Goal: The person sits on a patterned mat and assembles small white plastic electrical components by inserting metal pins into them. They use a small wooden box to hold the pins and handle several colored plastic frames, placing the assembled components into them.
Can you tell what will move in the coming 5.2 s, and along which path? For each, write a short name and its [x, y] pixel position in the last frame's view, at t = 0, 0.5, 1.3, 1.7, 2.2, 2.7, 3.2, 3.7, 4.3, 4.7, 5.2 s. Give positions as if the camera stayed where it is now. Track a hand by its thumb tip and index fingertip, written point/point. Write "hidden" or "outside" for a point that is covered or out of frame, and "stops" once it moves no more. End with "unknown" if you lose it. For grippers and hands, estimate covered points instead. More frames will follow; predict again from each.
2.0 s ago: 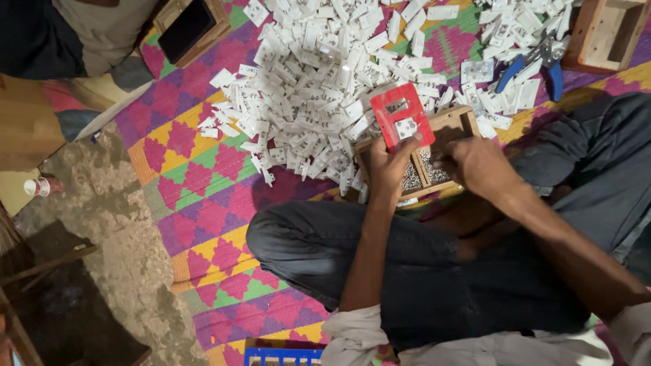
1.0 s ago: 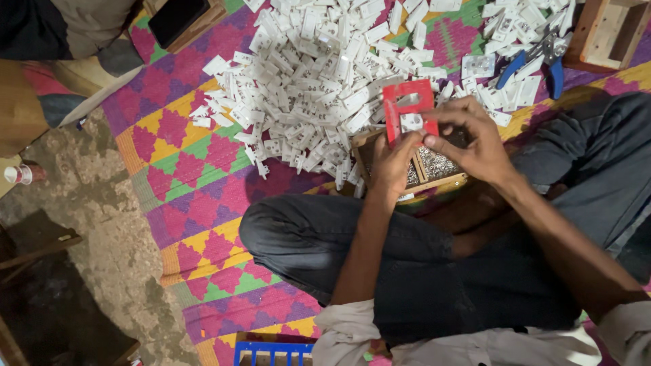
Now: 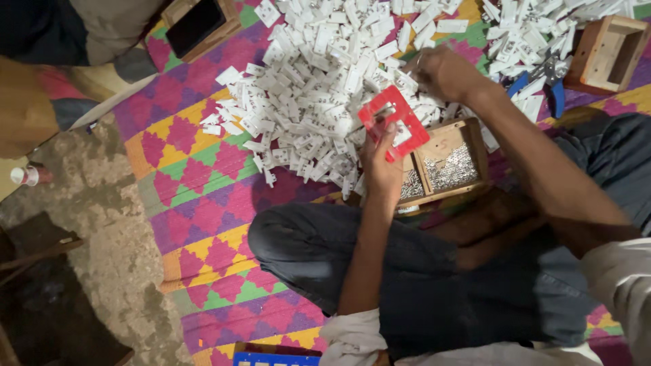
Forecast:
red plastic frame: [394, 122] [447, 146] [407, 136] [407, 137] [425, 142] [414, 143] [410, 142] [424, 143] [418, 150] [417, 149] [425, 114]
small white switch: hidden [479, 118] [405, 126] [405, 127] [424, 131] [414, 132] [409, 132] [426, 136] [417, 136] [416, 137] [431, 128]
left hand: [393, 129]/[385, 113] [448, 150]/[430, 121] [418, 136]/[405, 119] [416, 137]/[403, 118] [434, 142]/[424, 122] [424, 140]/[415, 122] [420, 143]/[410, 126] [429, 146]/[421, 126] [426, 148]/[418, 133] [423, 147]/[415, 133] [415, 137]/[405, 118]
right hand: [419, 81]/[419, 74] [477, 117]/[476, 105] [420, 203]/[420, 195] [413, 186]/[415, 184] [441, 131]/[434, 129] [450, 136]/[466, 155] [453, 149]/[452, 144] [448, 139]/[442, 135] [433, 149]/[439, 133] [434, 152]/[436, 134] [440, 155]/[438, 152]

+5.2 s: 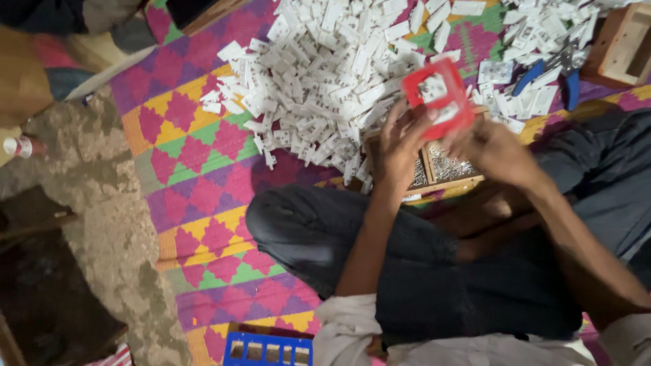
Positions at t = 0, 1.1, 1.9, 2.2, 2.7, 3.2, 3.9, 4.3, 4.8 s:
red plastic frame: [438, 99] [431, 114] [418, 113] [423, 119] stops
small white switch: [445, 114] [428, 131] [421, 131] [428, 135] stops
left hand: [427, 122]/[417, 102] [418, 118]/[419, 106] [410, 117]/[400, 113] [418, 119]/[403, 114] [416, 121]/[402, 117] [420, 122]/[407, 117] [419, 119]/[406, 115] stops
right hand: [452, 143]/[450, 140] [450, 137]/[447, 132] [451, 160]/[450, 148] [456, 142]/[457, 135] [441, 147]/[448, 137] [440, 140]/[441, 129] [445, 139]/[444, 128] [442, 141]/[442, 127] [438, 150]/[443, 133]

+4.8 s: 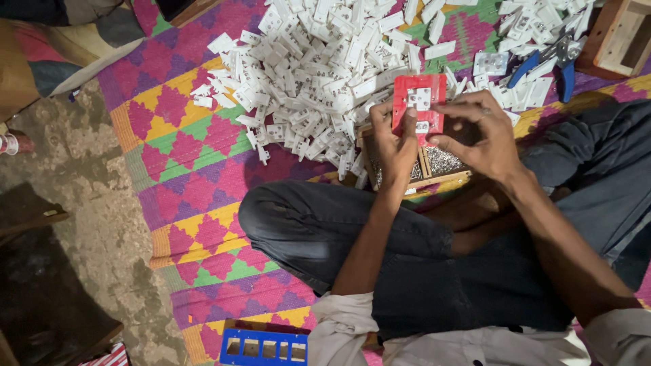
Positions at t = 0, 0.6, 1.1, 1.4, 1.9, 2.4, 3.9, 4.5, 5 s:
red plastic frame: [419, 109] [379, 93] [415, 103] [417, 109] [408, 115] [396, 113] [415, 125] [419, 132] [420, 129]
small white switch: [422, 127] [390, 109] [425, 123] [427, 129] hidden hidden [425, 141] [423, 149] [423, 149]
left hand: [411, 111]/[397, 105] [383, 103]/[365, 97] [427, 110]/[405, 89] [432, 115]/[412, 94] [423, 118]/[401, 97] [410, 116]/[387, 99] [425, 127]/[419, 114] [427, 131]/[423, 121] [428, 130]/[427, 121]
right hand: [435, 142]/[440, 125] [416, 162]/[416, 153] [412, 177]/[411, 168] [419, 160]/[419, 155] [439, 146]/[439, 141] [416, 159]/[418, 150] [451, 138]/[448, 128] [441, 130]/[445, 124] [449, 121]/[448, 115]

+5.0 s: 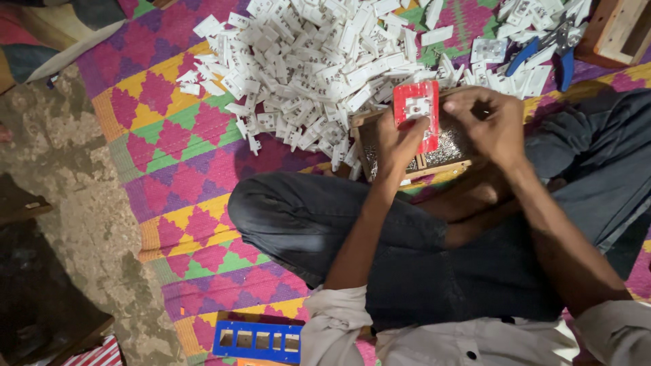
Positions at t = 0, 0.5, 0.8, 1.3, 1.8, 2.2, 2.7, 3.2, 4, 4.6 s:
red plastic frame: [416, 116] [424, 110] [416, 119] [427, 113] [418, 114] [424, 107] [413, 115] [417, 112] outside [444, 106]
small white switch: [419, 137] [419, 137] [419, 137] hidden hidden hidden [416, 134] [421, 131] [438, 129] [453, 127]
open wooden switch box: [617, 28] [617, 28] [617, 28] [617, 28] [617, 28] [617, 28] [617, 28] [617, 28] outside [429, 119]
left hand: [425, 117]/[423, 107] [432, 119]/[427, 101] [423, 119]/[420, 109] [438, 115]/[430, 102] [426, 115]/[421, 101] [430, 117]/[425, 94] [419, 120]/[418, 112] [421, 115]/[408, 94] [445, 101]/[443, 88] [413, 98]/[414, 82]
right hand: [446, 108]/[446, 101] [442, 113]/[440, 109] [435, 119]/[443, 114] [441, 114]/[445, 104] [443, 107]/[444, 100] [444, 111]/[439, 105] [431, 124]/[441, 110] [438, 119]/[440, 98] [610, 19]/outside [422, 137]/[461, 84]

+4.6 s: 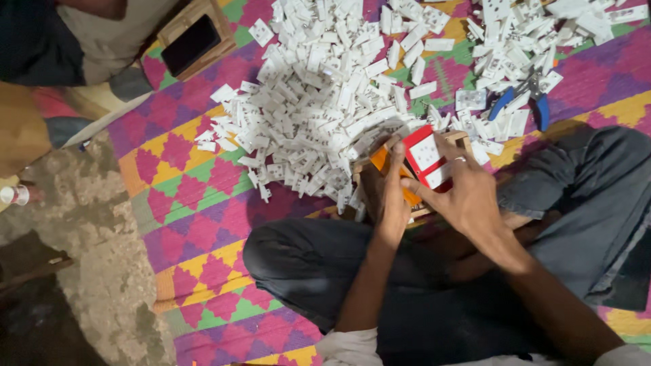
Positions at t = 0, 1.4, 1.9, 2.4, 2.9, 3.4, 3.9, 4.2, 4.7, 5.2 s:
green plastic frame: hidden hidden hidden [614, 80] [426, 159] [415, 148] [421, 162] [424, 157] [431, 157] [425, 148]
orange-sided wooden switch box: hidden hidden hidden [600, 81] [613, 92] stops
white square socket: hidden hidden hidden hidden hidden hidden [437, 146] [440, 146] [441, 151] [457, 158]
left hand: [400, 153]/[401, 140] [362, 156]/[369, 152] [381, 154]/[385, 155] [397, 152]/[400, 151] [441, 164]/[445, 143] [419, 148]/[428, 131] [426, 168]/[426, 146] [423, 170]/[431, 160] [420, 170]/[432, 151] [408, 157]/[413, 143]
right hand: [410, 186]/[439, 142] [572, 141]/[580, 121] [606, 115]/outside [594, 87]/[647, 37] [450, 153]/[458, 132] unknown

